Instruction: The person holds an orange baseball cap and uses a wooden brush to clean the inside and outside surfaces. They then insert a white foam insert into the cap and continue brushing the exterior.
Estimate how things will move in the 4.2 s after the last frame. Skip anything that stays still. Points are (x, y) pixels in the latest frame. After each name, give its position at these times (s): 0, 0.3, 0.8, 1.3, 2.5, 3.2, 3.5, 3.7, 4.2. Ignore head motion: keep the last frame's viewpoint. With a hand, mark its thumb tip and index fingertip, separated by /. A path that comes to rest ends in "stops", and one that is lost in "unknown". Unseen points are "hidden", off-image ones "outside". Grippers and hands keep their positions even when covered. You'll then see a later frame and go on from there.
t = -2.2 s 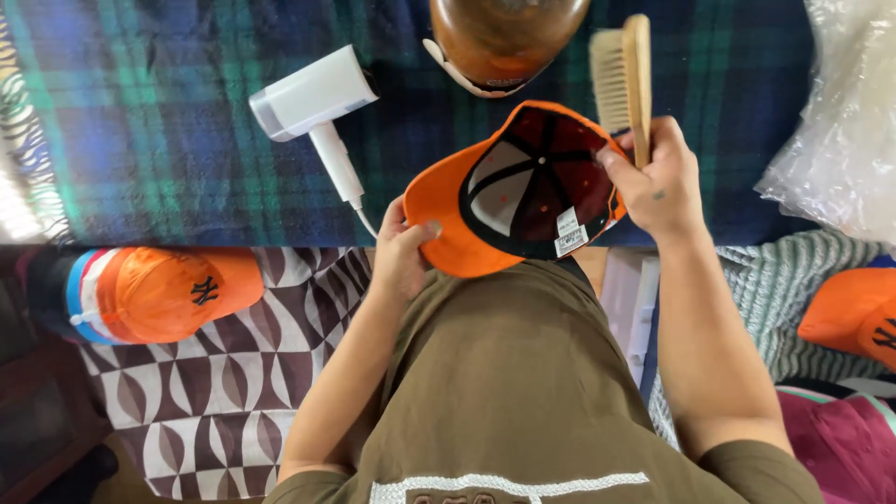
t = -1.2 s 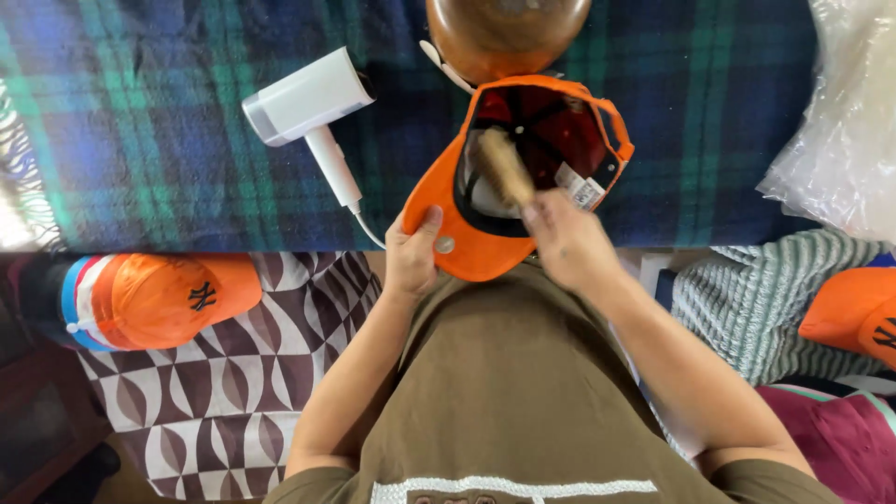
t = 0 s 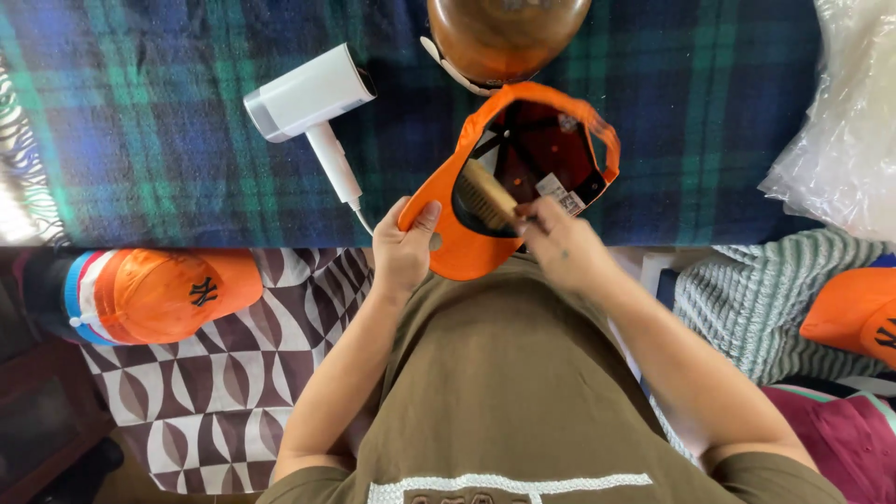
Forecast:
orange baseball cap: (507, 179) (502, 172) (499, 171) (501, 169) (495, 174) (549, 132) (521, 138) (530, 141) (515, 128)
wooden brush: (497, 202) (493, 197) (561, 144) (518, 177) (616, 114) (711, 31) (533, 170) (500, 198) (487, 209)
left hand: (439, 205)/(437, 219) (433, 196)/(432, 215) (434, 187)/(435, 211) (446, 181)/(443, 207) (469, 149)/(444, 158) (501, 149)/(487, 102) (480, 151)/(472, 104) (474, 145)/(470, 98) (469, 132)/(463, 84)
right hand: (527, 225)/(534, 217) (530, 228)/(533, 223) (561, 190)/(568, 189) (539, 212)/(542, 205) (571, 175)/(615, 151) (643, 109)/(669, 118) (556, 210)/(572, 184) (519, 224)/(528, 223) (519, 249)/(534, 240)

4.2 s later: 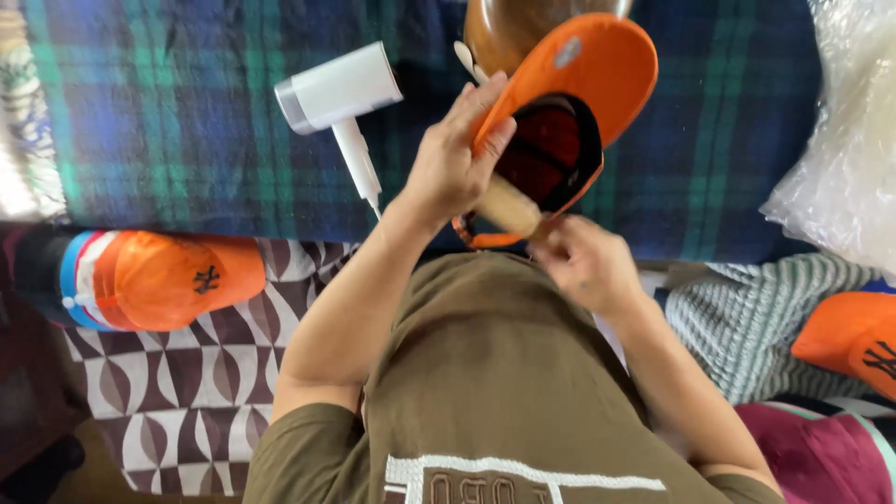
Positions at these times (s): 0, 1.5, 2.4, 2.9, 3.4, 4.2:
orange baseball cap: (556, 129) (555, 159) (548, 138) (520, 132) (543, 145) (477, 151)
wooden brush: (511, 210) (510, 247) (556, 167) (518, 224) (540, 169) (571, 175)
left hand: (510, 130)/(509, 84) (520, 148)/(517, 114) (498, 135)/(500, 112) (482, 113)/(484, 99) (516, 126)/(518, 109) (414, 176)/(397, 156)
right hand: (540, 251)/(555, 243) (553, 265)/(561, 255) (575, 212)/(579, 194) (561, 238)/(555, 224) (579, 216)/(561, 185) (574, 218)/(594, 216)

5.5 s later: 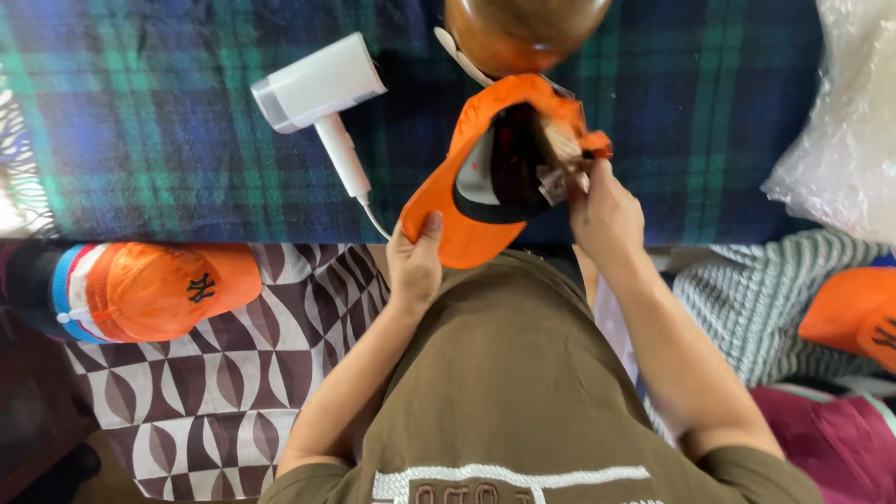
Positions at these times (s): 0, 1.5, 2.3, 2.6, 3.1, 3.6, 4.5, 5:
orange baseball cap: (493, 171) (478, 161) (504, 187) (512, 133) (529, 113) (526, 118) (523, 108) (505, 149)
wooden brush: (566, 151) (576, 160) (538, 59) (644, 31) (525, 143) (489, 224) (527, 134) (606, 115)
left hand: (437, 211)/(439, 201) (413, 192)/(413, 185) (450, 129)/(454, 129) (476, 79)/(463, 60) (504, 64)/(493, 79) (498, 72)/(493, 77) (468, 80)/(469, 59) (466, 165)/(448, 100)
right hand: (569, 179)/(581, 173) (586, 201)/(593, 187) (548, 126)/(584, 106) (590, 94)/(621, 93) (549, 179)/(539, 144) (524, 227)/(508, 207) (550, 190)/(543, 156) (605, 178)/(625, 150)

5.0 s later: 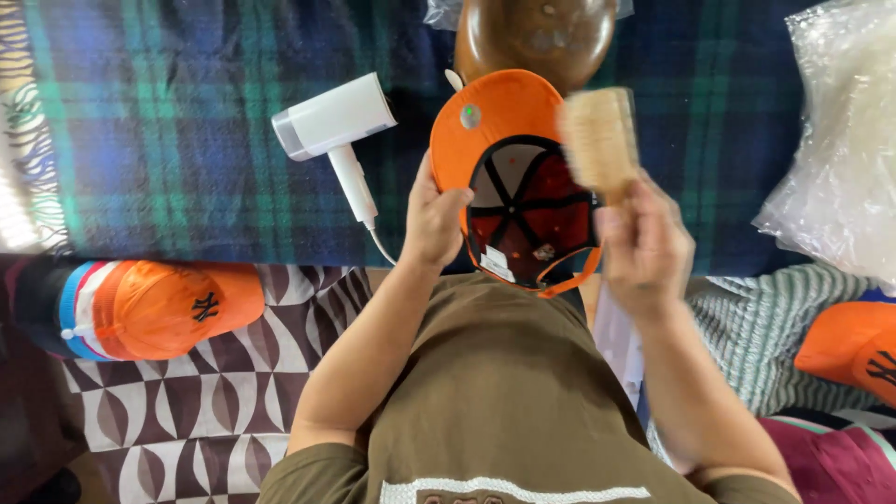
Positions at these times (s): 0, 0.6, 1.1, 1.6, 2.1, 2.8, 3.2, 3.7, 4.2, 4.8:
orange baseball cap: (511, 182) (505, 204) (520, 210) (533, 217) (580, 212) (541, 185) (511, 181) (586, 219) (495, 227) (500, 213)
wooden brush: (605, 154) (592, 130) (688, 131) (600, 129) (502, 164) (558, 206) (602, 234) (722, 221) (670, 155) (611, 130)
left hand: (473, 195)/(459, 136) (473, 245)/(448, 171) (462, 238)/(443, 191) (475, 236)/(475, 208) (504, 231)/(508, 214) (479, 232)/(477, 210) (468, 239)/(475, 210) (547, 337)/(544, 257) (443, 272)/(427, 241) (460, 271)/(429, 232)
right hand: (604, 211)/(623, 186) (578, 184)/(599, 157) (640, 183)/(649, 170) (587, 185)/(615, 171) (556, 195)/(557, 181) (574, 253)/(578, 218) (610, 275)/(627, 277) (611, 262)/(644, 268) (652, 187)/(655, 191) (599, 144)/(623, 117)

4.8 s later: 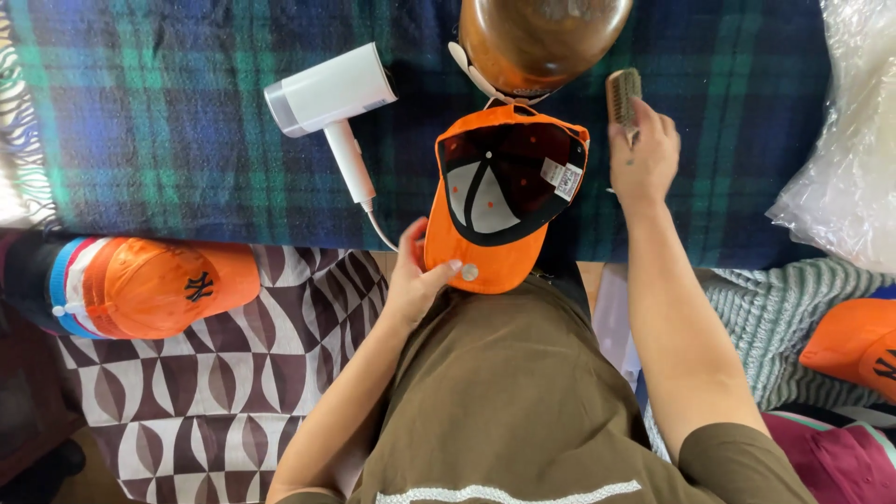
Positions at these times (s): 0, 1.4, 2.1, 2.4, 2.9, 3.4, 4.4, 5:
orange baseball cap: (504, 196) (503, 179) (513, 176) (515, 179) (515, 179) (517, 173) (506, 175) (508, 175)
white foam cap insert: (479, 78) (548, 191) (524, 163) (534, 146) (517, 157) (535, 145) stops
left hand: (461, 257)/(429, 215) (443, 123)/(447, 114) (443, 155)/(416, 127) (504, 192)/(505, 153) (489, 154)/(482, 136) (486, 157)/(495, 158) (492, 116)/(496, 115) (485, 155)/(494, 155)
right hand: (610, 124)/(637, 95) (639, 206)/(637, 213) (593, 188)/(591, 181) (610, 189)/(611, 162) (579, 207)/(589, 145) (567, 158)/(554, 133) (468, 227)/(480, 209) (475, 215)/(479, 206)

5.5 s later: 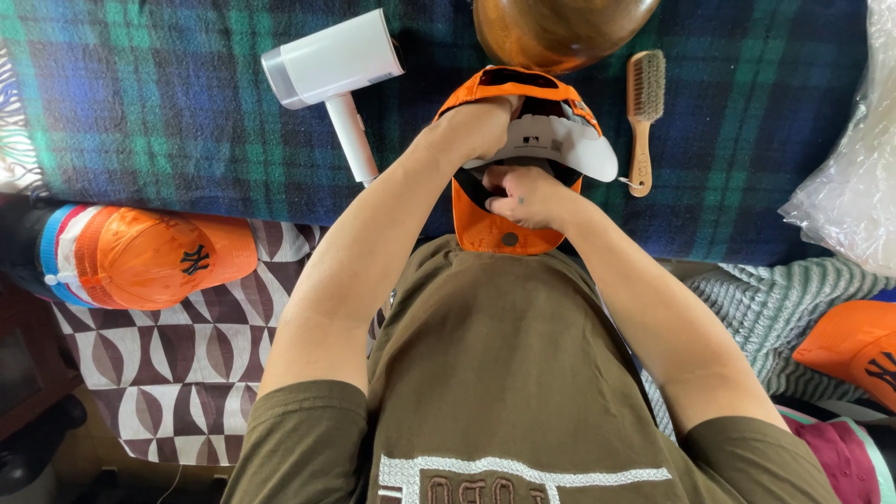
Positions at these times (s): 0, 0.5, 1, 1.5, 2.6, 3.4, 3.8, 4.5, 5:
white foam cap insert: (543, 140) (536, 143) (530, 147) (533, 150) (527, 160) (529, 156) (529, 165) (511, 178) (503, 181)
left hand: (494, 136)/(502, 130) (491, 130)/(516, 129) (486, 154)/(497, 141) (489, 170)/(494, 150) (510, 140)/(510, 139) (508, 151)/(506, 148) (505, 169)/(498, 171) (484, 148)/(479, 149) (477, 155)/(472, 152)
right hand: (487, 203)/(487, 196) (484, 194)/(473, 181) (482, 187)/(488, 187) (566, 154)/(566, 142) (557, 180)/(555, 176) (563, 176)/(569, 164) (562, 162)/(569, 157) (554, 172)/(543, 165) (536, 173)/(538, 172)

